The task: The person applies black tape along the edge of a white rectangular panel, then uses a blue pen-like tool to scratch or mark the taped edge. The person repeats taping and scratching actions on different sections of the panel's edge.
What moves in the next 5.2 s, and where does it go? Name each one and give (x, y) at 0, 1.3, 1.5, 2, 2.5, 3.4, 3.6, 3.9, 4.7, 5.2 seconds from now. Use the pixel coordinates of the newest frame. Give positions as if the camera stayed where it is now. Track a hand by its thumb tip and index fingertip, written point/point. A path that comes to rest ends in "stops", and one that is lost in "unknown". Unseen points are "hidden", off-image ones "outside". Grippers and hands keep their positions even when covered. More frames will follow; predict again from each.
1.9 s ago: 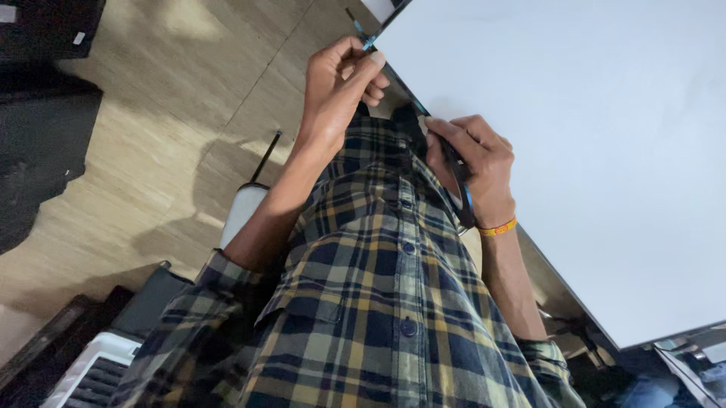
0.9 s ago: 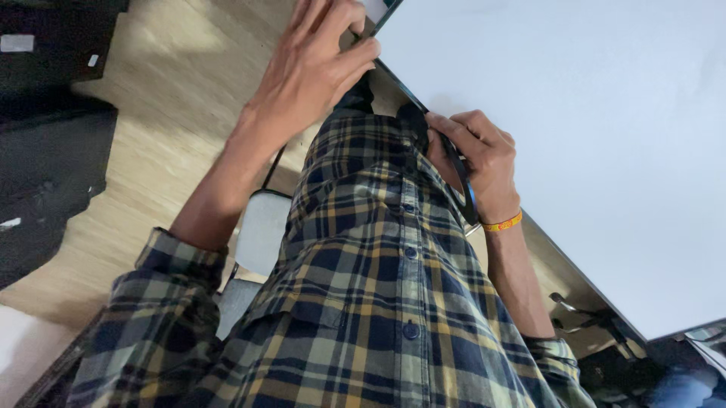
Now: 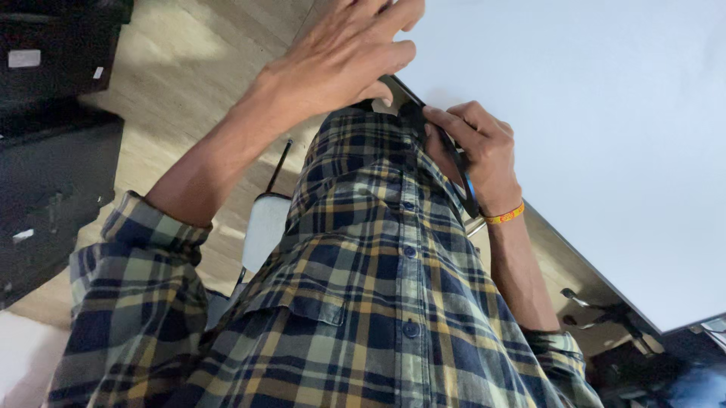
black tape roll: (457, 170) (520, 237) (520, 240) (528, 240) (538, 237) (586, 290) (607, 291) (630, 313) (628, 313) (625, 308)
left hand: (391, 95)/(381, 61) (428, 135)/(424, 117) (423, 143)/(426, 122) (426, 147)/(426, 122) (462, 178)/(474, 144) (490, 223)/(502, 195) (509, 221)/(516, 193) (517, 226)/(526, 206) (515, 230)/(524, 210) (530, 236)/(535, 211)
right hand: (430, 127)/(426, 113) (498, 200)/(500, 190) (502, 201)/(500, 191) (503, 198)/(504, 189) (516, 197)/(517, 186) (560, 253)/(565, 246) (583, 258)/(587, 250) (605, 276)/(609, 273) (600, 276)/(604, 270) (595, 271)/(600, 263)

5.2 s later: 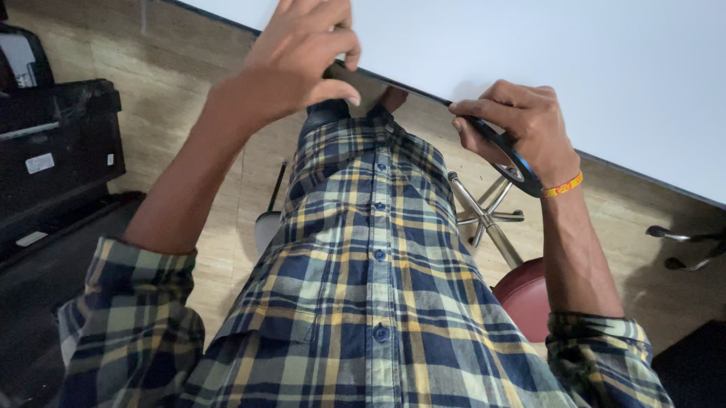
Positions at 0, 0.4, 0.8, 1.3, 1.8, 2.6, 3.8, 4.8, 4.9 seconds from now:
black tape roll: (501, 155) (512, 164) (580, 192) (610, 210) (614, 206) (615, 204) (634, 206) outside outside
left hand: (358, 103)/(340, 68) (422, 138)/(419, 97) (510, 175)/(517, 139) (476, 167)/(479, 119) (471, 164)/(470, 117) (472, 161)/(460, 115) (550, 182)/(572, 147) (585, 201)/(593, 154) (573, 198)/(583, 152)
right hand: (456, 124)/(455, 112) (469, 130)/(468, 121) (536, 163)/(536, 154) (578, 177)/(575, 163) (584, 168)/(584, 159) (577, 165)/(582, 154) (598, 164)/(599, 158) (697, 203)/(703, 193) (689, 203)/(697, 192)

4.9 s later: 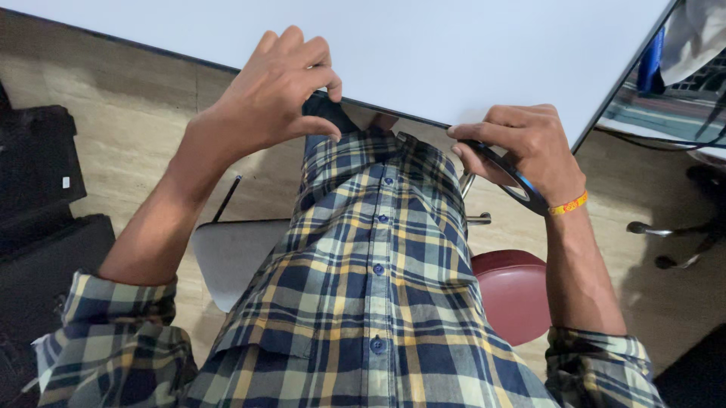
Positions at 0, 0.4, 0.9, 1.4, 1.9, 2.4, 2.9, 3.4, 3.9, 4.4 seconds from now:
black tape roll: (505, 176) (507, 174) (508, 178) (509, 180) (551, 200) (541, 202) (537, 201) (536, 202) (548, 213) (591, 231)
left hand: (336, 148)/(331, 99) (339, 149)/(334, 99) (371, 164)/(365, 108) (441, 175)/(444, 133) (422, 176)/(423, 132) (421, 183)/(414, 133) (420, 183)/(412, 133) (441, 192)/(442, 138) (480, 198)/(496, 158) (476, 200)/(490, 163)
right hand: (453, 148)/(455, 135) (457, 146)/(457, 133) (461, 144)/(462, 136) (463, 151)/(461, 139) (511, 165)/(510, 157) (497, 171)/(498, 160) (493, 170)/(496, 158) (498, 171)/(496, 158) (511, 182)/(511, 171) (561, 193)/(566, 187)

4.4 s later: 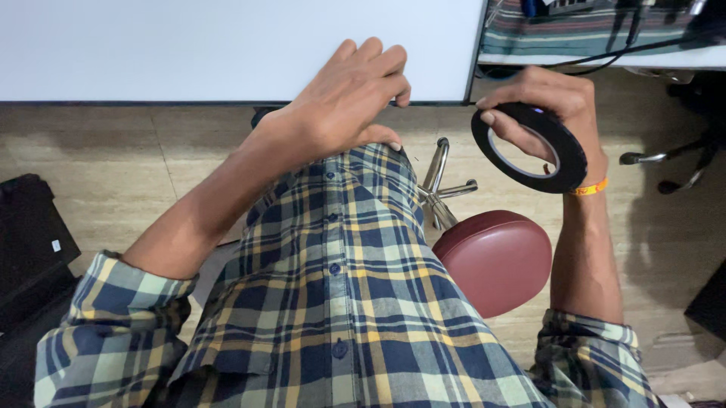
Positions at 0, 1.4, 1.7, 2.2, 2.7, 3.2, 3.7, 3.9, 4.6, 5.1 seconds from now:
black tape roll: (529, 147) (551, 159) (555, 162) (548, 164) (524, 158) (530, 159) (524, 133) (505, 111) (483, 92) (520, 120)
blue pen-like craft knife: hidden hidden hidden hidden hidden hidden hidden hidden outside (191, 8)
left hand: (396, 148)/(398, 102) (474, 160)/(486, 115) (484, 157)/(487, 117) (484, 195)/(471, 178) (478, 155)/(462, 123) (495, 117)/(479, 101) outside outside outside (257, 122)/(277, 117)
right hand: (484, 114)/(488, 105) (510, 126)/(512, 114) (512, 130)/(516, 117) (506, 124)/(512, 111) (489, 132)/(486, 110) (521, 118)/(494, 103) (487, 100)/(494, 74) (471, 85)/(479, 56) (462, 81)/(468, 56) (478, 83)/(476, 55)

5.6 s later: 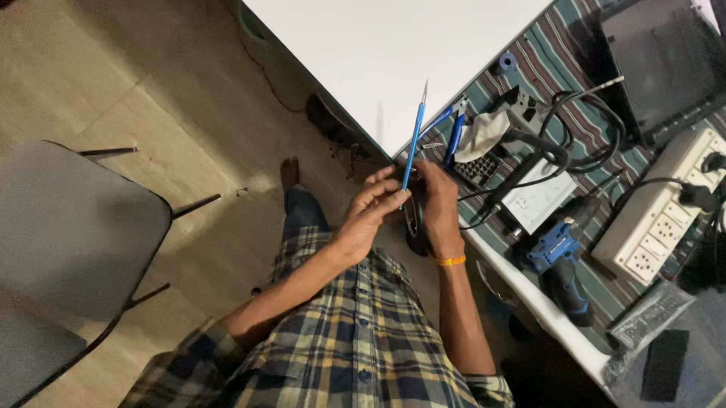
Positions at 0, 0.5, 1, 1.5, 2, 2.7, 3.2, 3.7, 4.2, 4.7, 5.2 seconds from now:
black tape roll: (415, 215) (419, 221) (408, 205) (395, 213) (400, 215) (416, 221) (416, 219) (416, 221) (428, 233) (382, 249) (386, 262)
blue pen-like craft knife: (415, 136) (404, 138) (384, 139) (415, 134) (402, 131) (455, 178) (464, 178) (465, 172) (475, 166) (453, 200) (440, 243)
left hand: (397, 194)/(403, 187) (405, 187)/(412, 181) (408, 183)/(413, 181) (399, 191)/(395, 175) (400, 191)/(398, 172) (410, 188)/(416, 188) (414, 188)/(421, 186) (416, 188)/(418, 186) (429, 201)/(432, 200) (371, 240)/(373, 212) (380, 242)/(392, 235)
right hand: (410, 181)/(408, 158) (423, 200)/(414, 165) (416, 155)/(421, 137) (421, 132)/(419, 125) (393, 135)/(412, 120) (442, 180)/(439, 165) (438, 184)/(434, 174) (434, 186)/(430, 177) (445, 167)/(438, 166) (448, 200)/(444, 183) (411, 244)/(415, 236)

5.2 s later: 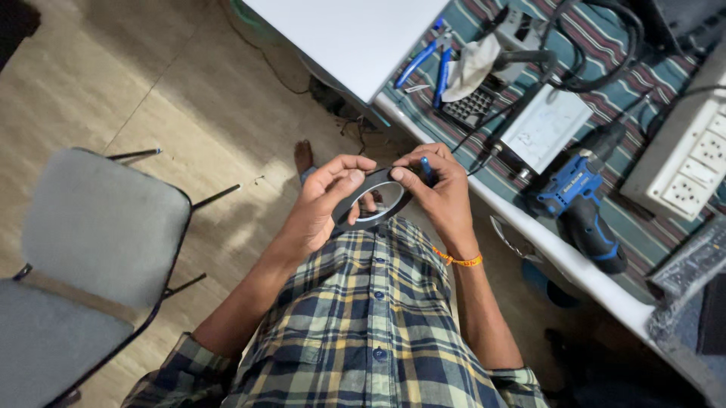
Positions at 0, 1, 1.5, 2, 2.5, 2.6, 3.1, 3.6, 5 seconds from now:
black tape roll: (372, 198) (572, 150) (546, 121) stops
blue pen-like craft knife: (427, 170) (555, 195) (431, 186) (398, 161) (398, 153) (391, 159) (389, 191) (426, 176) (426, 167)
left hand: (358, 173)/(373, 168) (364, 146)/(375, 150) (375, 136)/(385, 131) (378, 135)/(388, 138) (381, 134)/(389, 137) (381, 134)/(389, 138) (377, 134)/(380, 141) (372, 135)/(373, 141) (371, 135)/(373, 141)
right hand: (394, 174)/(399, 167) (538, 180)/(561, 172) (413, 169)/(414, 163) (392, 134)/(389, 135) (384, 122)/(395, 128) (383, 126)/(402, 130) (402, 184)/(414, 166) (411, 164)/(414, 157) (407, 152)/(407, 148)

